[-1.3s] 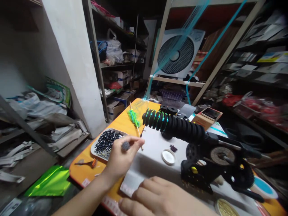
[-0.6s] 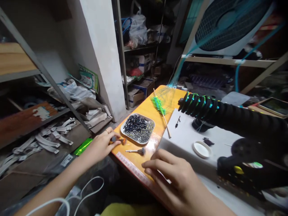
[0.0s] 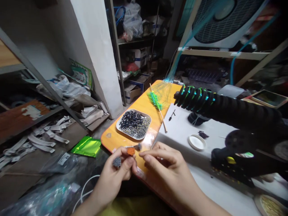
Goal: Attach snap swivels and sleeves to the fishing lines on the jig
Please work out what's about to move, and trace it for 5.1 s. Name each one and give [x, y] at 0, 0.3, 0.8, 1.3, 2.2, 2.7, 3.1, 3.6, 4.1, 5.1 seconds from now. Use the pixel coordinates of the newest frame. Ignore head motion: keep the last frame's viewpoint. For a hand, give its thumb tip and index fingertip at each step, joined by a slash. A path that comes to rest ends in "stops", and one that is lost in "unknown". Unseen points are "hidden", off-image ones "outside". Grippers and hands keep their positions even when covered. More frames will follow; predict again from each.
bundle of grey rubber stoppers on wires: [117, 163] [129, 173] [107, 177] [109, 181] [114, 141] [138, 158] [133, 161] [121, 161] [123, 162] [129, 164]
bundle of orange rubber stoppers on wires: [130, 152] [139, 159] [117, 160] [119, 165] [123, 138] stops
left hand: [133, 155]/[132, 160] [144, 162]/[144, 167] [123, 160]/[124, 171] [125, 165]/[125, 178] [118, 142]/[120, 136] [142, 160]/[147, 164] [139, 163]/[140, 163] [128, 163]/[127, 175] [128, 163]/[129, 175] [136, 166]/[137, 166]
right hand: [144, 156]/[138, 160] [146, 159]/[140, 159] [150, 162]/[141, 162] [146, 166]/[138, 165] [148, 156]/[146, 166] [147, 162]/[144, 165] [147, 166]/[143, 167] [145, 171]/[138, 174] [147, 170]/[137, 173] [144, 173]/[138, 170]

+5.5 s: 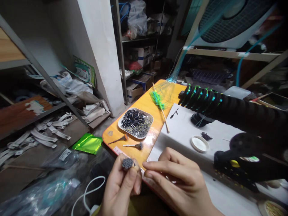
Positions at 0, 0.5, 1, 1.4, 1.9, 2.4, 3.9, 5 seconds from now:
bundle of grey rubber stoppers on wires: [127, 163] [130, 164] [102, 135] [119, 126] [143, 156] hidden [117, 164] [117, 168]
left hand: [135, 165]/[135, 176] [137, 166]/[138, 169] [112, 132]/[114, 136] [125, 128]/[128, 126] [150, 164]/[152, 163] [135, 123]/[142, 124] [144, 164]/[139, 173] [143, 161]/[139, 172]
right hand: [147, 170]/[142, 167] [146, 173]/[139, 170] [151, 169]/[151, 178] [149, 164]/[147, 171] [153, 167]/[148, 170] [150, 163]/[149, 173] [155, 175]/[158, 183] [155, 175]/[157, 181]

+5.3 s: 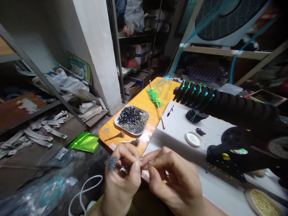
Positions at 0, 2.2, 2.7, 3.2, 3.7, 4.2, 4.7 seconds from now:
bundle of grey rubber stoppers on wires: [112, 163] hidden hidden [112, 173] [105, 166] [128, 160] [135, 167]

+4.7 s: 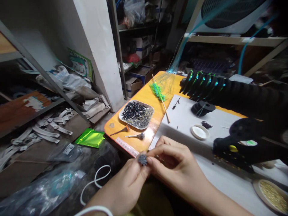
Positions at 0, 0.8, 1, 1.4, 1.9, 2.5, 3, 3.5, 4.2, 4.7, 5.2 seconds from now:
bundle of grey rubber stoppers on wires: [142, 159] [128, 153] [133, 153] [111, 157] [107, 141] [126, 140] [136, 159] [120, 165] [122, 159] [127, 161] [125, 160]
bundle of orange rubber stoppers on wires: [126, 129] [126, 129] [126, 129] [126, 129] [126, 129] [136, 135] [145, 153] [129, 158] [130, 152] [135, 155] [133, 154]
left hand: [150, 164]/[150, 172] [134, 154]/[135, 167] [138, 156]/[141, 162] [119, 154]/[122, 166] [117, 135]/[123, 139] [133, 136]/[133, 137] [147, 154]/[147, 154] [134, 156]/[134, 161] [134, 153]/[134, 157] [139, 155]/[139, 158] [137, 155]/[137, 158]
right hand: [148, 157]/[144, 160] [149, 157]/[144, 157] [148, 161]/[142, 158] [146, 167]/[142, 170] [150, 157]/[154, 165] [151, 147]/[148, 150] [153, 155]/[151, 157] [149, 160]/[144, 159] [150, 159]/[144, 158] [151, 162]/[145, 160] [150, 161]/[145, 162]

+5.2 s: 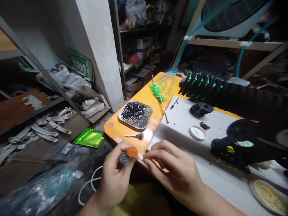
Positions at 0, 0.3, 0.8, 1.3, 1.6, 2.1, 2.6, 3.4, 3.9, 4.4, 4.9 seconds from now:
bundle of grey rubber stoppers on wires: [124, 158] [107, 135] [117, 132] [135, 149] [129, 154] [123, 150] [140, 148] [128, 149] [126, 162] [134, 160] [117, 143]
bundle of orange rubber stoppers on wires: [132, 152] [113, 129] [125, 129] stops
left hand: [136, 154]/[136, 157] [115, 132]/[115, 130] [124, 132]/[122, 134] [141, 151]/[147, 151] [147, 154]/[149, 157] [143, 152]/[141, 158] [142, 150]/[148, 154] [132, 150]/[136, 162] [129, 160]/[133, 164] [137, 159]/[141, 166] [124, 143]/[129, 152]
right hand: [148, 160]/[144, 160] [152, 152]/[150, 157] [149, 153]/[145, 155] [154, 147]/[151, 148] [150, 150]/[147, 157] [146, 157]/[145, 159] [151, 146]/[149, 153] [151, 155]/[146, 156] [149, 164]/[141, 167] [150, 160]/[144, 162] [154, 160]/[155, 169]

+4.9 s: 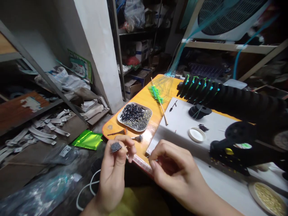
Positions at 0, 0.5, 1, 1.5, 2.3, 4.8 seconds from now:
bundle of grey rubber stoppers on wires: [116, 147] [120, 150] [138, 158] [126, 151] [135, 157] [95, 159]
left hand: [122, 146]/[127, 156] [125, 149]/[132, 153] [142, 159]/[144, 167] [133, 154]/[135, 167] [141, 159]/[144, 160] [102, 156]/[105, 156]
right hand: [152, 163]/[154, 173] [151, 162]/[155, 168] [149, 160]/[144, 159] [149, 158]/[144, 159] [147, 167]/[141, 159] [152, 179]/[144, 188]

